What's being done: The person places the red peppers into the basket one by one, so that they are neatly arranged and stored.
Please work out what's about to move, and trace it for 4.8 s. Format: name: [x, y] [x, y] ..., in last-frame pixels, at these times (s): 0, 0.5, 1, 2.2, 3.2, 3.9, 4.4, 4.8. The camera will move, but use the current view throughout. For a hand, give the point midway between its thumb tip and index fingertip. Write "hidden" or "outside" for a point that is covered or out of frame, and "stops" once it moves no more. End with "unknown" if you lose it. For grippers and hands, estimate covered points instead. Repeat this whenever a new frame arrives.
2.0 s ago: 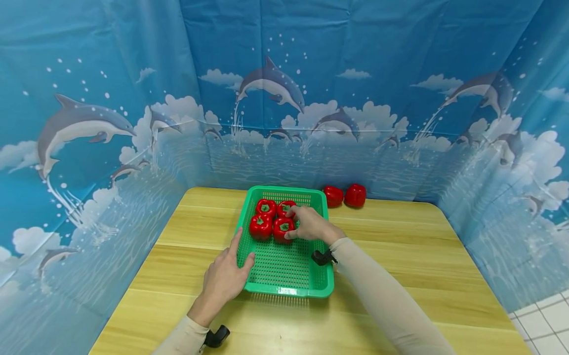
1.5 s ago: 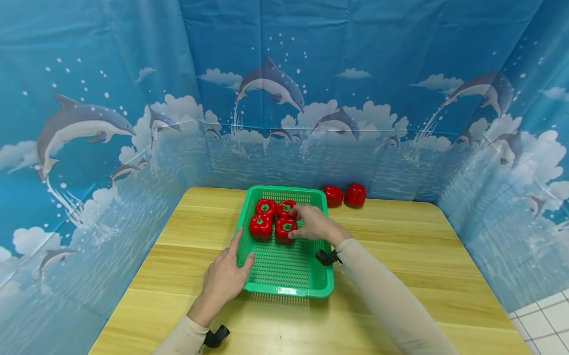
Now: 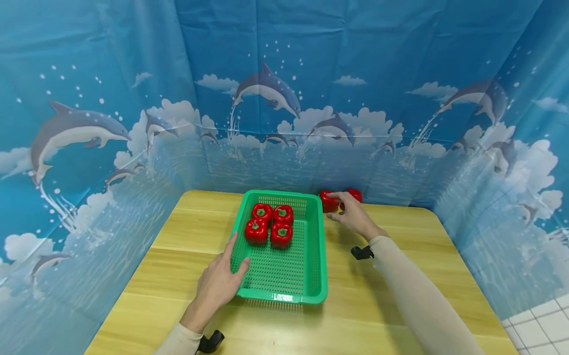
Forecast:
red bell pepper: [330, 201] [330, 201] [331, 201] [337, 214] [344, 225] stops
right hand: [336, 204] [335, 202] [335, 203] [343, 212] [350, 221] stops

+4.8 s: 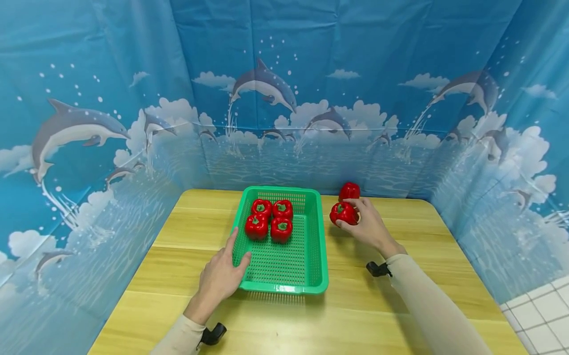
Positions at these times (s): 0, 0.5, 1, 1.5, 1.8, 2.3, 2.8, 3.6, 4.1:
red bell pepper: [343, 215] [341, 214] [339, 213] [334, 211] [329, 210] [321, 212] [311, 215] [295, 219] [284, 225]
left hand: [253, 240] [252, 240] [253, 239] [253, 241] [253, 245] [252, 250] stops
right hand: [349, 210] [348, 210] [346, 209] [341, 208] [337, 208] [329, 211] [320, 214] [300, 216] [291, 220]

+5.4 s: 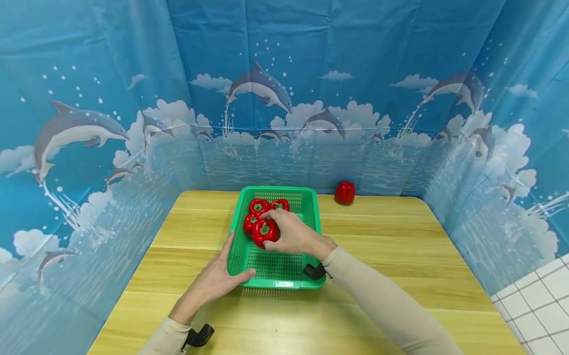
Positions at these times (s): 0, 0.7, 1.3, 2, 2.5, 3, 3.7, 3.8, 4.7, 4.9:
red bell pepper: [265, 233] [260, 240] [257, 245] [252, 250] stops
right hand: [271, 231] [267, 240] [264, 244] [262, 248] [266, 245] [272, 236] [289, 214] [293, 211] [325, 193] [334, 191]

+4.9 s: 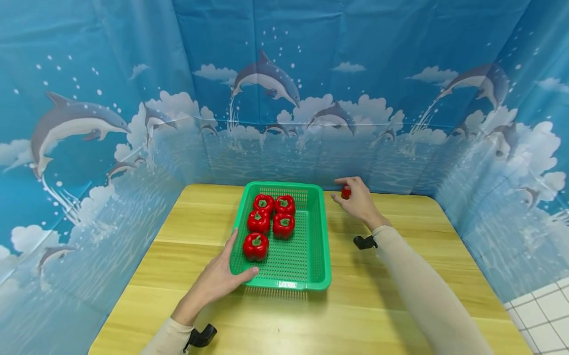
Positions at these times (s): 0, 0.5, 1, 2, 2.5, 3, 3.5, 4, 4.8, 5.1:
red bell pepper: [349, 190] [352, 190] [351, 190] [355, 195] [355, 198] [355, 198] [353, 200] [353, 203] [349, 205] [346, 207]
right hand: [342, 189] [358, 186] [358, 187] [365, 197] [366, 193] [364, 193] [364, 196] [365, 199] [354, 201] [352, 203]

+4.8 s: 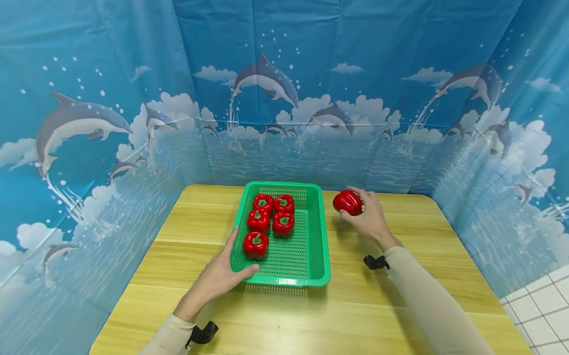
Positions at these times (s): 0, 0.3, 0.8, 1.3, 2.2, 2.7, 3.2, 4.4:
red bell pepper: [348, 203] [345, 205] [340, 207] [334, 209] [327, 210] [323, 212] [315, 215] [296, 223]
right hand: [353, 200] [350, 201] [349, 203] [338, 207] [333, 209] [329, 210] [322, 214] [300, 221]

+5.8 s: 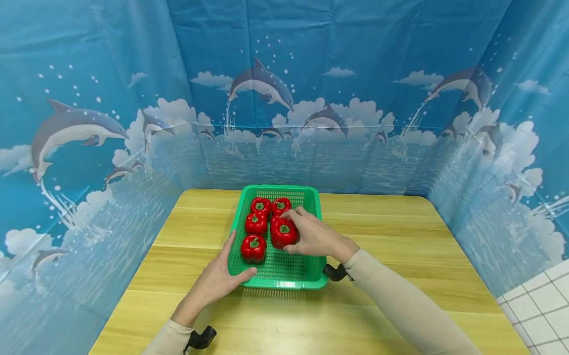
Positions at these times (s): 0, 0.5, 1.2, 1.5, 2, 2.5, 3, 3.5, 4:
red bell pepper: [284, 233] [281, 238] [280, 242] stops
right hand: [289, 234] [288, 239] [287, 244] [287, 245] [287, 245] [288, 244] [289, 243] [292, 237] [304, 229]

